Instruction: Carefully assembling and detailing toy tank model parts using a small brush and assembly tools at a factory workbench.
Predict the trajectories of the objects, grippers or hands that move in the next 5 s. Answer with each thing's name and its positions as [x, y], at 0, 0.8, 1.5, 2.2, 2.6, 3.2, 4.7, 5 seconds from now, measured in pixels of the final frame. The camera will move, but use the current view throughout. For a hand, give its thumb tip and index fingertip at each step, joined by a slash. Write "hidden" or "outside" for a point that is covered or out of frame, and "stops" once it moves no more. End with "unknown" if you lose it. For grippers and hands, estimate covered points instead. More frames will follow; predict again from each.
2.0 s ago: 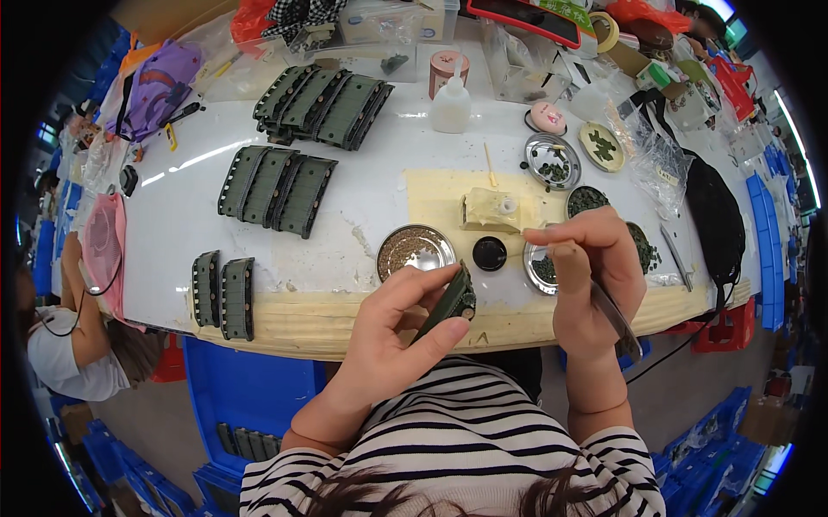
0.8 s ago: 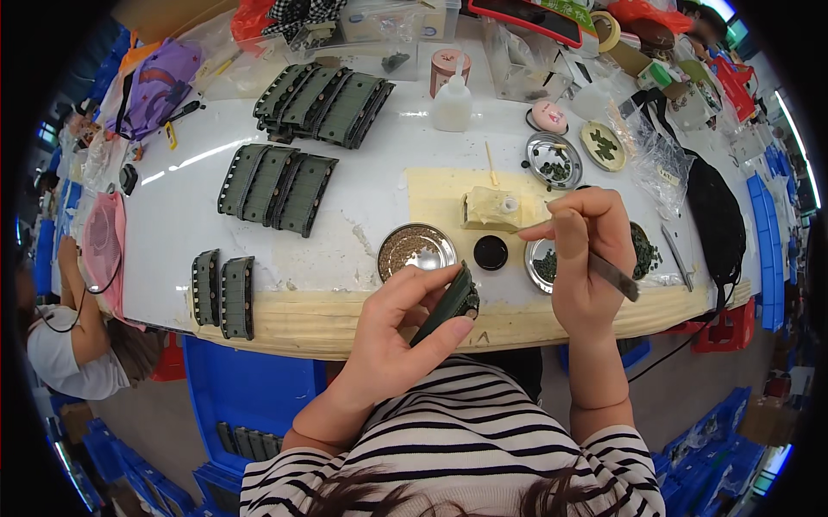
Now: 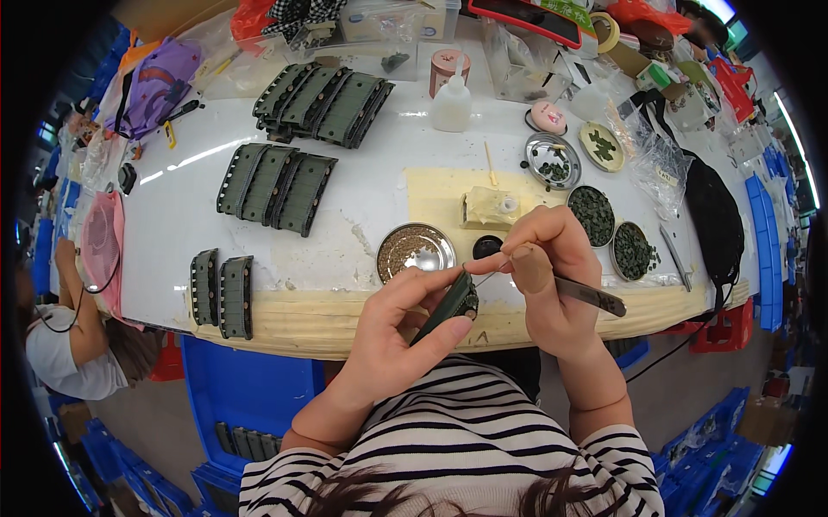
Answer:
green curved tank model panel: [449, 306] [458, 304] [370, 307] [238, 282] [235, 288] stops
green curved tank model panel: [238, 180] [238, 180] [238, 180] [238, 180] [242, 181] [409, 321] [451, 294] [456, 294]
metal tweezers: [578, 292] [540, 232] [559, 240] [620, 322] [619, 344] [501, 366] [601, 259] [604, 259]
thin needle glue applicator: [493, 274] [515, 196] stops
green curved tank model panel: [235, 297] [235, 297] [235, 297] [207, 275] [212, 289] stops
green curved tank model panel: [203, 287] [203, 287] [203, 287] [184, 279] [187, 279] stops
left hand: [464, 324]/[462, 270] [432, 318]/[461, 266] [373, 311]/[373, 267] [246, 281]/[226, 273] [228, 178]/[226, 175] [367, 300]/[379, 280] [457, 304]/[468, 293] [462, 302]/[470, 304]
right hand: [522, 248]/[510, 248] [523, 188]/[533, 183] [532, 195]/[540, 166] [590, 264]/[580, 245] [598, 295]/[576, 273] [447, 363]/[461, 270] [568, 251]/[569, 245] [568, 256]/[570, 247]

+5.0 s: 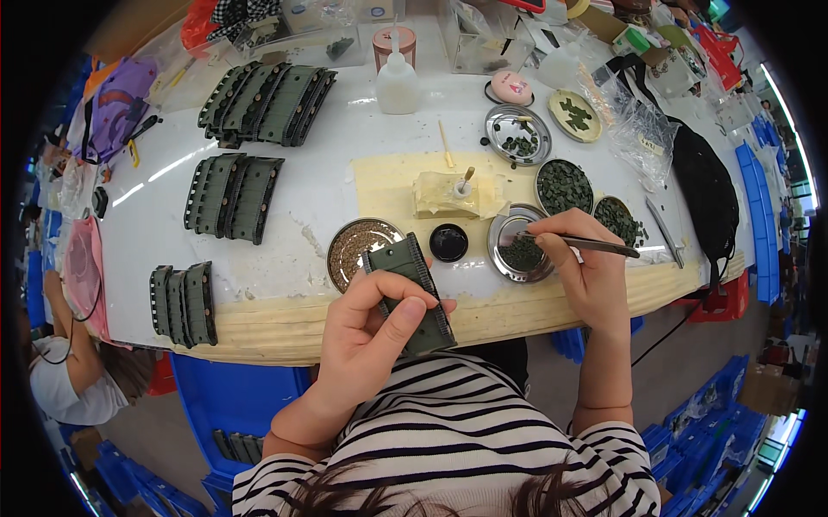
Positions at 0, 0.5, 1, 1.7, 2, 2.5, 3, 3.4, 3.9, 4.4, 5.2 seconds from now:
green curved tank model panel: [409, 295] [410, 297] [437, 315] [423, 304] [425, 303] [422, 304] [355, 279] [357, 296] [346, 289] [359, 285] [358, 284]
metal tweezers: [581, 242] [590, 247] [539, 279] [494, 379] [512, 367] [538, 299] [539, 256] [528, 258] [527, 262] [521, 313] [514, 313]
left hand: [416, 302]/[428, 303] [413, 301]/[426, 306] [418, 287]/[446, 313] [409, 279]/[437, 303] [411, 282]/[434, 308] [408, 286]/[435, 302] [367, 292]/[337, 221] [358, 296]/[348, 243] [346, 285]/[334, 236] [352, 276]/[349, 235] [355, 275]/[348, 234]
right hand: [539, 240]/[541, 229] [545, 244]/[538, 238] [491, 303]/[470, 288] [446, 371]/[439, 333] [457, 360]/[444, 321] [490, 302]/[470, 288] [495, 241]/[483, 240] [479, 245]/[475, 239] [482, 248]/[477, 240] [476, 311]/[449, 297] [462, 311]/[442, 293]

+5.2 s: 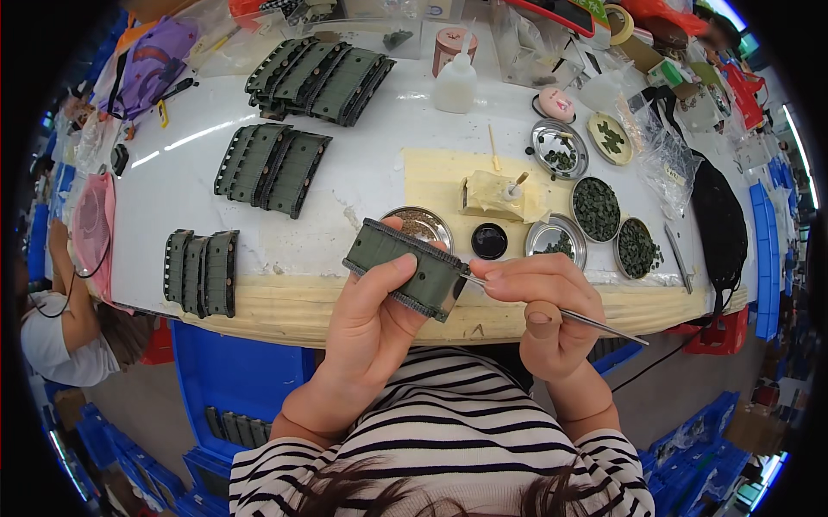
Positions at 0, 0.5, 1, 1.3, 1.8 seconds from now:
right hand: [507, 305]/[492, 285] [513, 314]/[489, 291] [520, 332]/[494, 291] [518, 332]/[495, 292] [507, 317]/[494, 291]

